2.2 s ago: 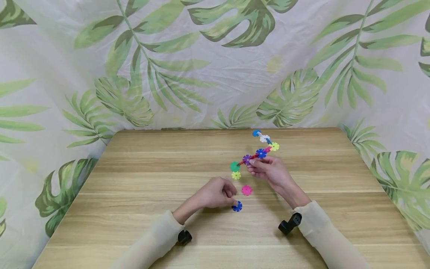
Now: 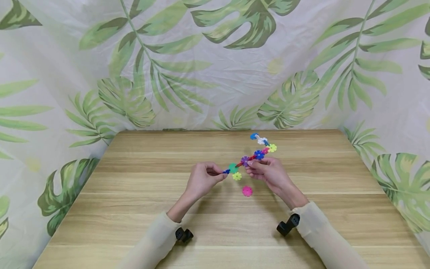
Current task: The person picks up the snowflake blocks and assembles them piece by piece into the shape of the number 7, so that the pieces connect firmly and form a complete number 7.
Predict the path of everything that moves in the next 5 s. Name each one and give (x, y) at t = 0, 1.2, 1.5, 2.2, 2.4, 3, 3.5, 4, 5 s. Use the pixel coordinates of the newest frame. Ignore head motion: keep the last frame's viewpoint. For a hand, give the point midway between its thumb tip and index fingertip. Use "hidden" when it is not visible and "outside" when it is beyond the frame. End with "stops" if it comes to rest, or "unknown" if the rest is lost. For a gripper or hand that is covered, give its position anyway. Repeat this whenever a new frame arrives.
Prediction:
multicolored snowflake block chain: (259, 155) (257, 154) (260, 154) (257, 156) (257, 156) (263, 154) (268, 154) (274, 153) (270, 152)
dark blue snowflake block: (226, 172) (225, 172) (227, 171) (226, 175) (226, 175) (230, 173) (234, 173) stops
left hand: (218, 175) (216, 176) (220, 172) (221, 170) (221, 170) (226, 166) (229, 166) (230, 174) (220, 176)
right hand: (240, 162) (238, 162) (240, 161) (239, 164) (238, 164) (233, 169) (236, 170) stops

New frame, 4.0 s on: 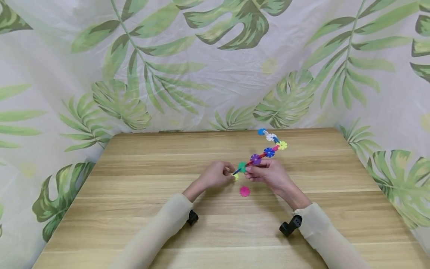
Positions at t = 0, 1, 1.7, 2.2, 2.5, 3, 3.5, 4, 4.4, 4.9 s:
yellow snowflake block: (235, 176) (226, 179) (226, 178) (227, 178) (227, 178) (228, 178) (228, 177) (234, 172) stops
pink snowflake block: (245, 191) (245, 191) (245, 191) (245, 191) (245, 191) (245, 191) (245, 191) (245, 191) (245, 192) (235, 192)
left hand: (227, 175) (216, 177) (215, 177) (217, 177) (217, 177) (217, 177) (217, 177) (229, 190) (237, 192) (228, 195)

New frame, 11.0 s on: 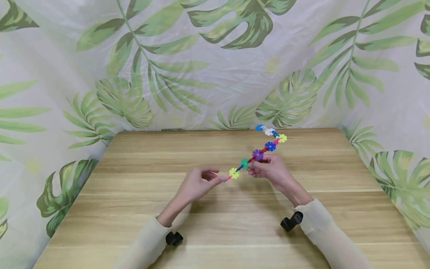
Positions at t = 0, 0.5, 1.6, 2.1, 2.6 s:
multicolored snowflake block chain: (270, 146) (258, 154) (239, 167) stops
dark blue snowflake block: (239, 168) (231, 182) (224, 204) (230, 203) (239, 200)
yellow snowflake block: (234, 173) (227, 189) (222, 212) (230, 212) (240, 208)
pink snowflake block: (228, 179) (221, 195) (219, 221) (228, 222) (241, 217)
left hand: (216, 174) (207, 157) (209, 154) (208, 154) (204, 156)
right hand: (241, 164) (232, 176) (223, 193) (226, 193) (232, 189)

